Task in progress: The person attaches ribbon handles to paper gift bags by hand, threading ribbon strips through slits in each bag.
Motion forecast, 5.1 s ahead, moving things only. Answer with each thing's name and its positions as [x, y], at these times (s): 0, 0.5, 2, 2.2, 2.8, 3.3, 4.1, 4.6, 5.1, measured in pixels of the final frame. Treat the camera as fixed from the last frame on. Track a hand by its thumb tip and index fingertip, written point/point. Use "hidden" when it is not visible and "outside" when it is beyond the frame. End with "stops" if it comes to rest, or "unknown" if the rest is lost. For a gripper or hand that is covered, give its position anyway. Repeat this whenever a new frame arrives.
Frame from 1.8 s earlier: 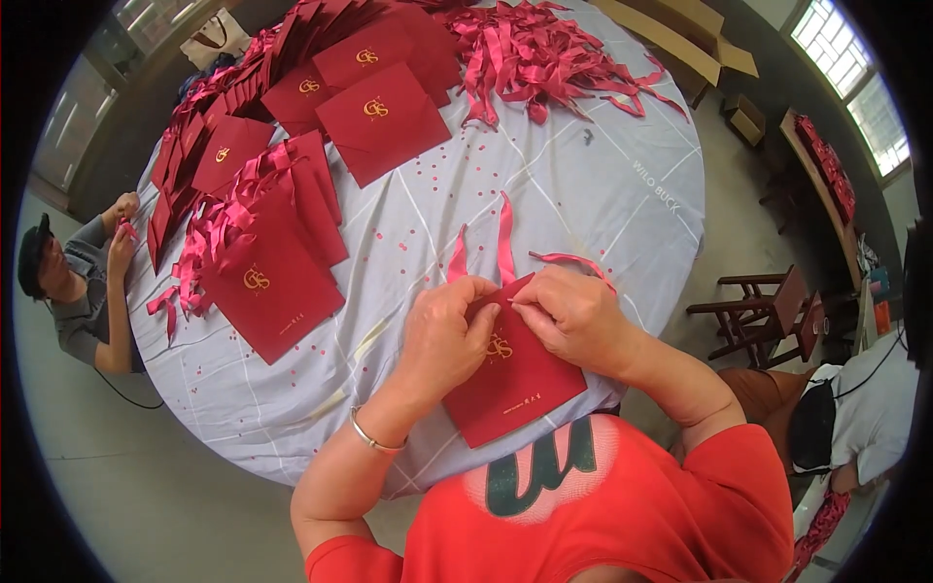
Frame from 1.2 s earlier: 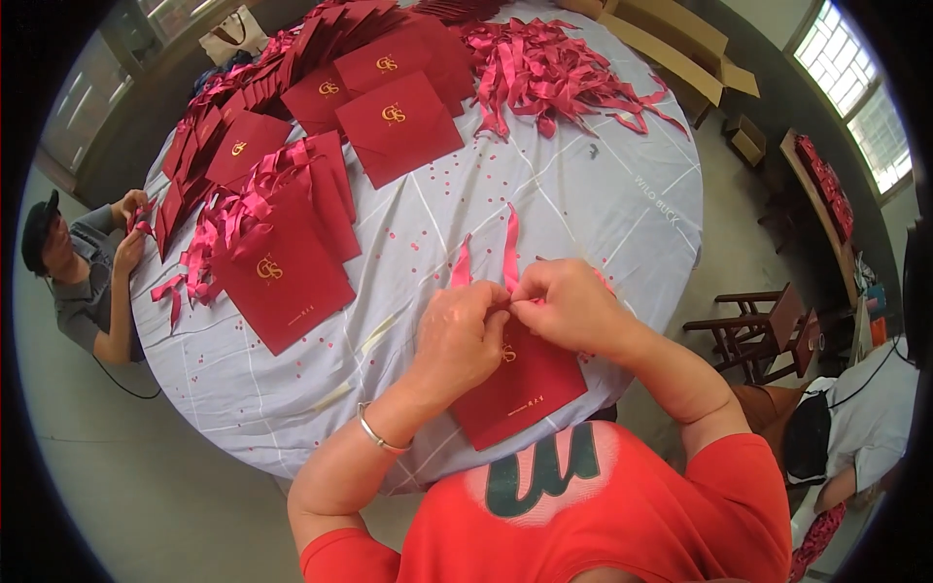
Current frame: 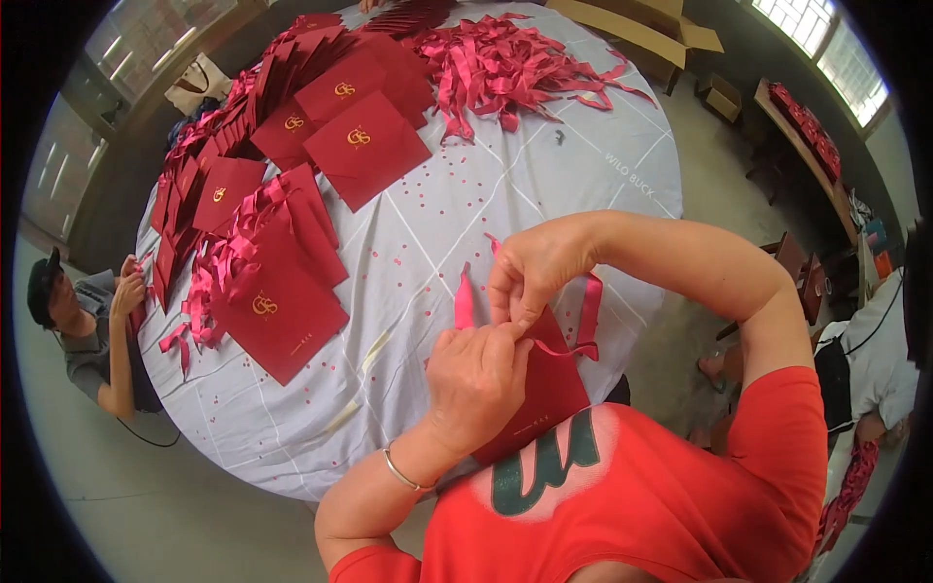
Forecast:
pink satin ribbon: [588, 329] [574, 305] [572, 356] [574, 351] [557, 297] [533, 326] [543, 341] [536, 351] [495, 317]
left hand: [525, 343]/[519, 338] [519, 335]/[508, 330] [506, 324]/[497, 318] [507, 324]/[500, 316] [492, 330]/[501, 308] [501, 335]/[503, 313] [456, 351]/[470, 339] [462, 352]/[478, 350] [462, 350]/[476, 353]
right hand: [525, 331]/[506, 332] [490, 239]/[485, 232] [618, 399]/[607, 376] [617, 389]/[615, 362] [576, 295]/[582, 262] [545, 270]/[497, 286] [528, 315]/[519, 307] [522, 325]/[508, 312] [504, 348]/[497, 340]

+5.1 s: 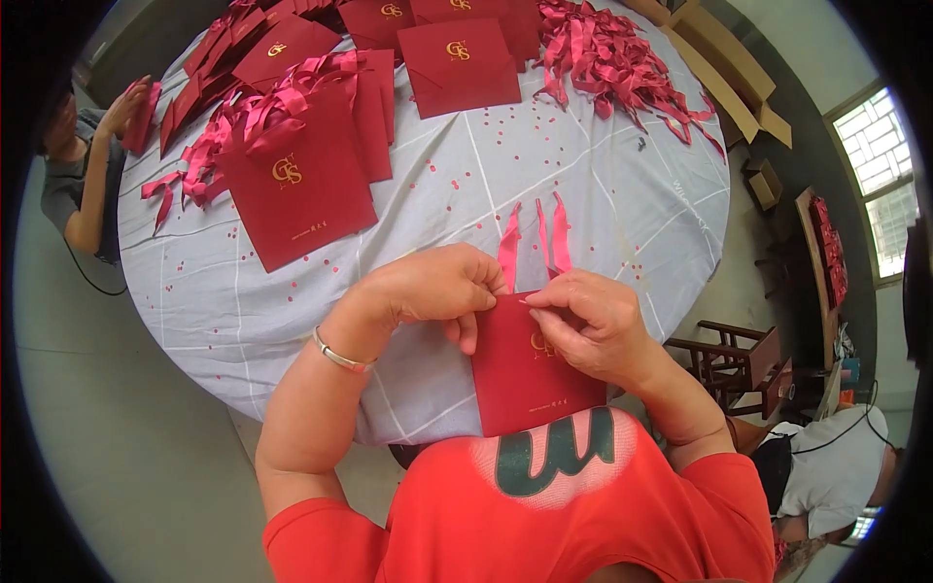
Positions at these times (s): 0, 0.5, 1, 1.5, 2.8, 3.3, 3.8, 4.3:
red paper gift bag: [538, 361] [537, 361] [537, 362] [541, 366] [533, 363] [521, 352] [540, 299] [315, 115]
pink satin ribbon: [545, 280] [546, 265] [542, 254] [544, 362] [517, 313] [515, 303] [529, 242] [319, 45]
left hand: [487, 302]/[499, 310] [494, 303]/[504, 306] [483, 306]/[500, 309] [505, 330]/[499, 311] [487, 350]/[496, 313] [475, 288]/[456, 289] [465, 217]/[446, 217] [478, 243]/[468, 237]
right hand: [540, 314]/[540, 304] [530, 319]/[527, 313] [517, 307]/[520, 300] [514, 287]/[507, 279] [499, 188]/[501, 174] [576, 244]/[587, 244] [576, 231]/[575, 230] [385, 33]/[377, 49]

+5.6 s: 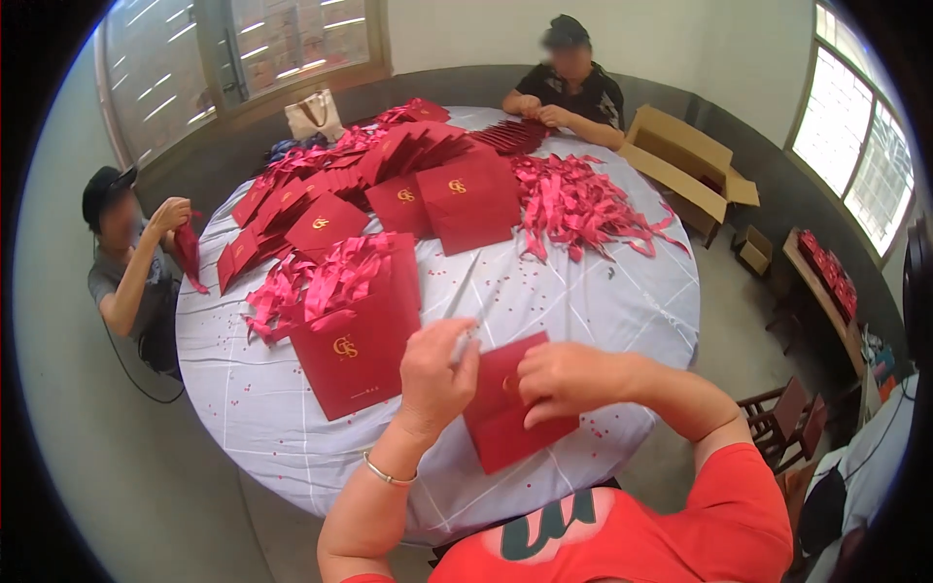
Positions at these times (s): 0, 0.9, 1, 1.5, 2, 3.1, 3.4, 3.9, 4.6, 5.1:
red paper gift bag: [516, 402] [524, 431] [526, 432] [516, 428] [527, 447] [529, 449] [531, 451] [528, 458] [541, 456] [542, 455]
pink satin ribbon: hidden [533, 216] [536, 217] [540, 344] [546, 353] [548, 359] [547, 356] [541, 344] [572, 413] [561, 395]
left hand: [473, 344]/[472, 325] [508, 395]/[502, 385] [510, 396]/[506, 384] [502, 387]/[499, 370] [520, 416]/[536, 406] [521, 419]/[533, 415] [525, 422]/[536, 417] [522, 421]/[523, 410] stops
right hand: [533, 427]/[537, 405] [526, 254]/[524, 245] [530, 259]/[531, 252] [542, 422]/[547, 413] [564, 405]/[562, 392] [550, 419]/[555, 410] [548, 418]/[555, 416] [538, 417]/[543, 408] [533, 423]/[525, 425] [509, 357]/[498, 362]

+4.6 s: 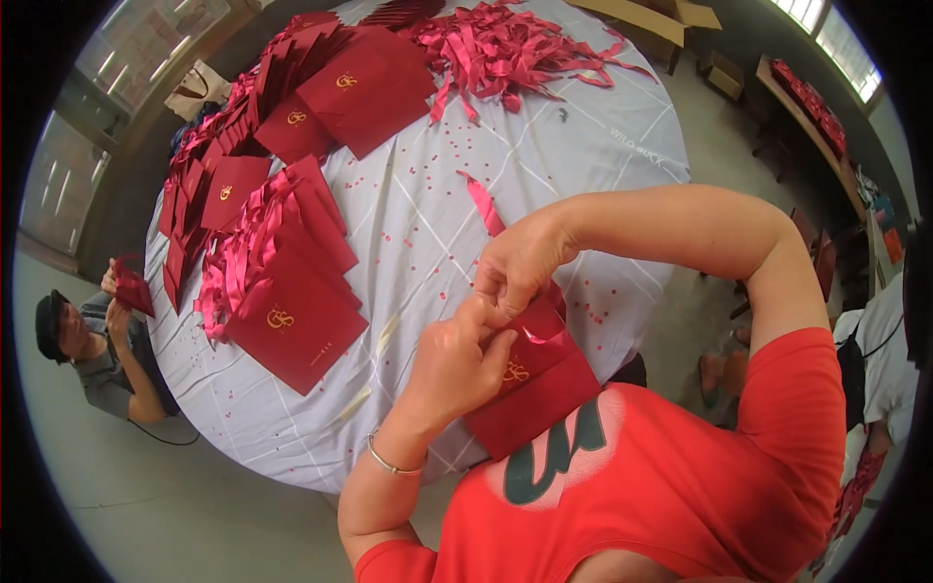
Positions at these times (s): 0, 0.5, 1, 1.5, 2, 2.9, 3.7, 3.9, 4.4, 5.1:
pink satin ribbon: [555, 303] [539, 278] [532, 308] [572, 305] [529, 297] [497, 290] [517, 292] [526, 289] stops
left hand: [506, 332]/[495, 323] [503, 332]/[489, 326] [503, 322]/[497, 305] [503, 319]/[494, 313] [472, 332]/[486, 316] [465, 340]/[482, 339] [468, 342]/[487, 346] [468, 343]/[488, 346] [471, 343]/[490, 346] [473, 341]/[491, 340]
right hand: [511, 328]/[503, 331] [462, 252]/[452, 261] [555, 304]/[554, 284] [667, 295]/[658, 282] [578, 261]/[566, 259] [515, 316]/[518, 303] [503, 339]/[503, 334] [510, 342]/[514, 337] [506, 345]/[512, 342] [515, 352]/[519, 348]

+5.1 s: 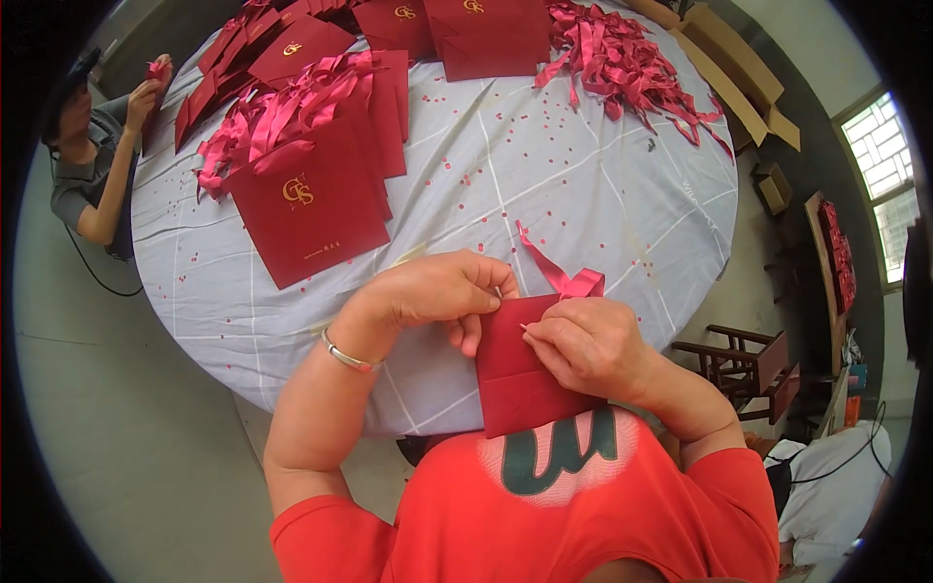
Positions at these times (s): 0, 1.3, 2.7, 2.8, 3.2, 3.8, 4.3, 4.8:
red paper gift bag: [541, 364] [545, 368] [560, 370] [556, 370] [546, 364] stops
pink satin ribbon: [579, 284] [531, 239] [519, 319] [522, 322] [533, 319] [521, 314] [536, 321] [536, 311]
left hand: [493, 307]/[511, 314] [496, 316]/[510, 316] [503, 330]/[500, 316] [500, 332]/[496, 316] [495, 327]/[493, 314] stops
right hand: [535, 336]/[543, 334] [513, 321]/[528, 299] [507, 201]/[514, 182] [511, 197]/[520, 182] [547, 248]/[558, 247] [533, 322]/[541, 313] [543, 319]/[556, 305] [533, 231]/[548, 231]

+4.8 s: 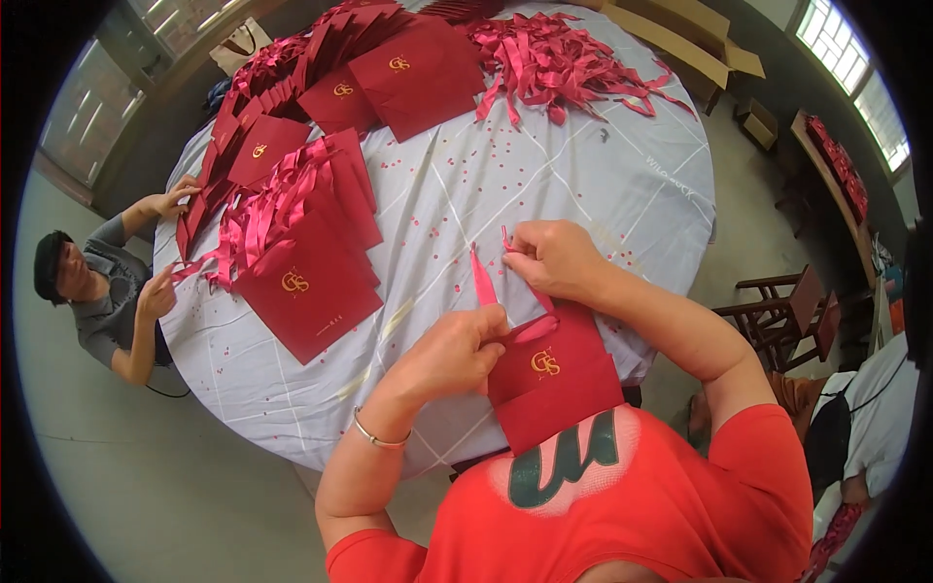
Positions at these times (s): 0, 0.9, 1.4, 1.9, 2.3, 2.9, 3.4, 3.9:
red paper gift bag: [551, 373] [580, 161] [517, 346] [524, 344] [524, 355] [523, 367] [527, 376] [522, 378]
pink satin ribbon: [534, 329] [475, 169] [506, 233] [502, 229] [500, 236] [506, 242] [517, 255] [516, 262]
pink satin ribbon: hidden hidden hidden [510, 94] [512, 87] [530, 229] [544, 241] [544, 242]
left hand: [496, 352]/[498, 346] [443, 266]/[446, 248] [465, 291]/[459, 283] [494, 313]/[494, 300] [511, 311]/[497, 305] [511, 318]/[497, 309] [509, 323]/[511, 318] [505, 327]/[515, 316]
right hand: [510, 258]/[524, 253] [605, 199]/[611, 166] [527, 316]/[519, 291] [524, 137]/[519, 135] [521, 133]/[518, 132] [565, 320]/[559, 311] [554, 331]/[555, 324] [551, 328]/[553, 320]

